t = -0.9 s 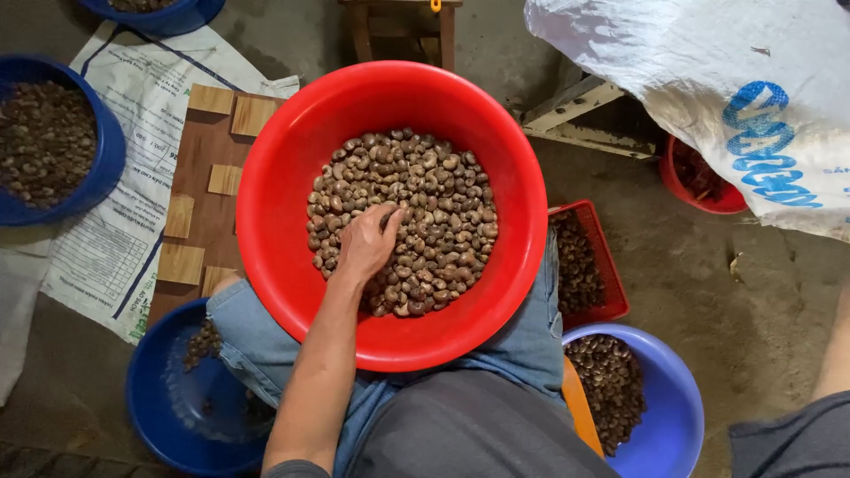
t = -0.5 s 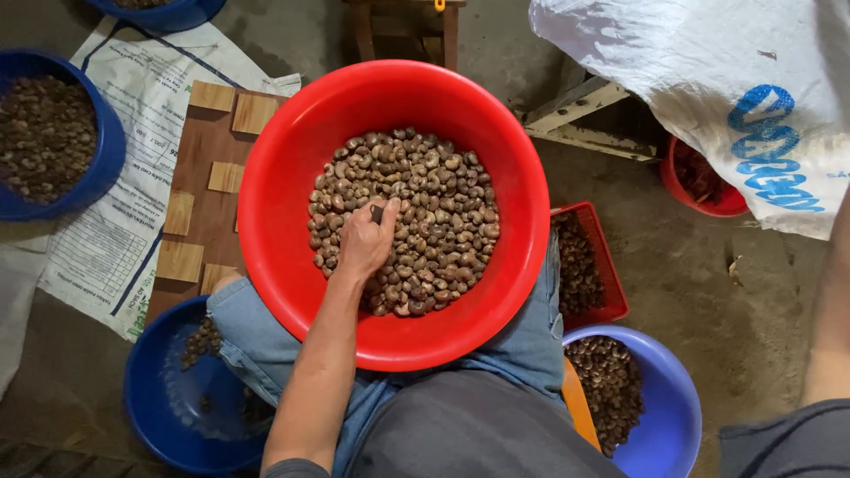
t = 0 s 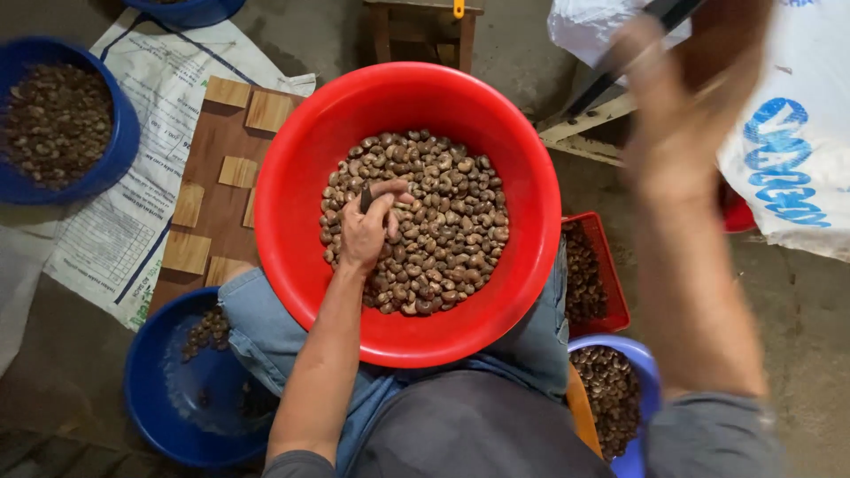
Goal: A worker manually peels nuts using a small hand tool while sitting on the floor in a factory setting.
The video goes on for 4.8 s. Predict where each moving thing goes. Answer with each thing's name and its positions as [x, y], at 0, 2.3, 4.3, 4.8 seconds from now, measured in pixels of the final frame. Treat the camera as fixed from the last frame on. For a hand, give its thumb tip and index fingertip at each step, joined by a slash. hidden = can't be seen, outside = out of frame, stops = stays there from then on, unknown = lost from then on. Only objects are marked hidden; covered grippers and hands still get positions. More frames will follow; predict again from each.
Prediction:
small dark peeling knife: [367, 198] [401, 218] [409, 213] [412, 212]
black smartphone: [635, 50] [445, 189] hidden hidden
left hand: [388, 199]/[403, 186] [431, 240]/[439, 210] [436, 224]/[445, 198] [440, 226]/[449, 199]
right hand: [577, 73]/outside [706, 21]/outside unknown

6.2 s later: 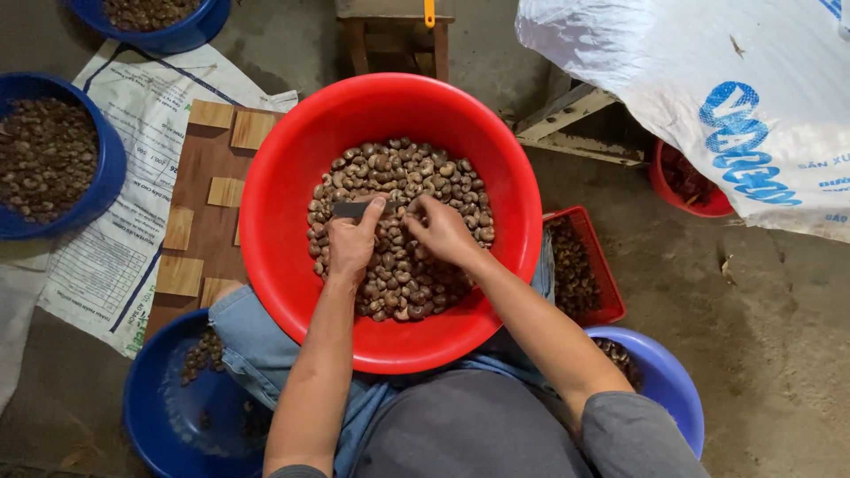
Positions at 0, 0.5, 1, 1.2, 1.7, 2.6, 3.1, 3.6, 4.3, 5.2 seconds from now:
right hand: [412, 223]/[414, 213] [403, 217]/[401, 196] [408, 217]/[403, 196] [404, 218]/[399, 196] [406, 215]/[403, 193] [401, 211]/[393, 193] [398, 213]/[395, 196] [399, 212]/[398, 195] [399, 211]/[401, 195] [400, 211]/[404, 203]

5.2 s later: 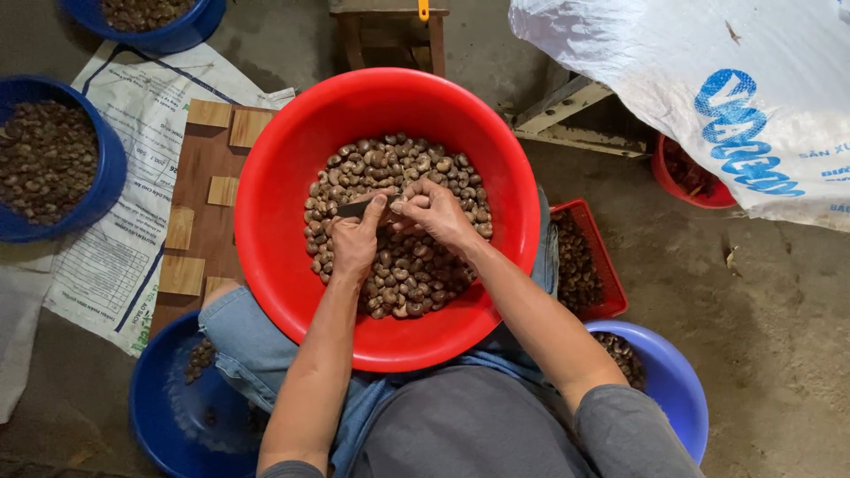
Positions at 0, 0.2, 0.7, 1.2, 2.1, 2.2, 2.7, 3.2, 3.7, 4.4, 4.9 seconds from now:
right hand: [401, 207]/[405, 199] [401, 208]/[405, 199] [408, 201]/[416, 192] [593, 288]/[614, 292] [447, 187]/[441, 174] [436, 189]/[433, 179] [412, 196]/[415, 186] [406, 204]/[403, 186] [406, 203]/[404, 189] [407, 203]/[407, 187] [404, 209]/[405, 189]

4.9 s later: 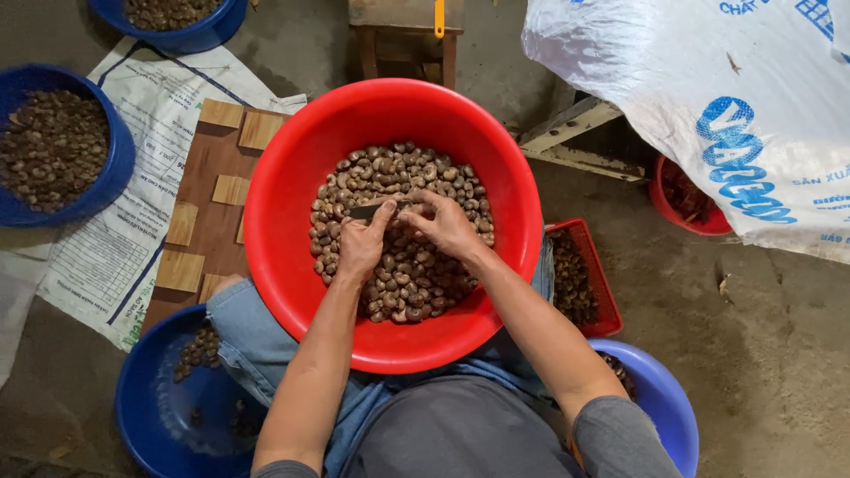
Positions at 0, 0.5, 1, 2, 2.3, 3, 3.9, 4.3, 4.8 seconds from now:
brown cashew nut: [402, 208] [402, 208] [403, 208] [415, 202] [524, 195] hidden hidden hidden hidden
right hand: [407, 217]/[408, 197] [406, 216]/[409, 199] [408, 216]/[407, 201] [417, 199]/[409, 199] [522, 205]/[525, 191] [621, 382]/[640, 385] [444, 204]/[445, 194] [431, 217]/[433, 204] [413, 208]/[407, 201]

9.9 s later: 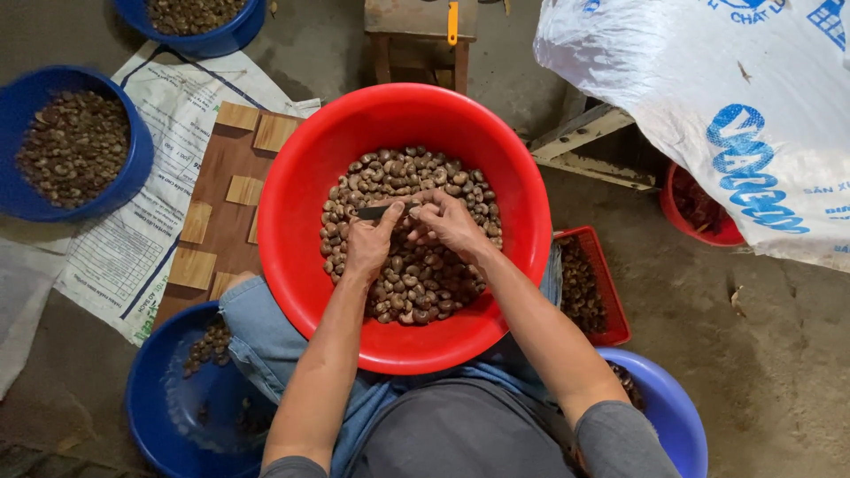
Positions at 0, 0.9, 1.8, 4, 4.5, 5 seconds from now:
small dark peeling knife: [373, 212] [368, 210] [383, 216] [387, 223] [391, 219] [386, 215]
brown cashew nut: [413, 210] [437, 196] hidden hidden hidden hidden
right hand: [416, 210]/[415, 200] [433, 199]/[437, 190] [611, 384]/[624, 388] unknown

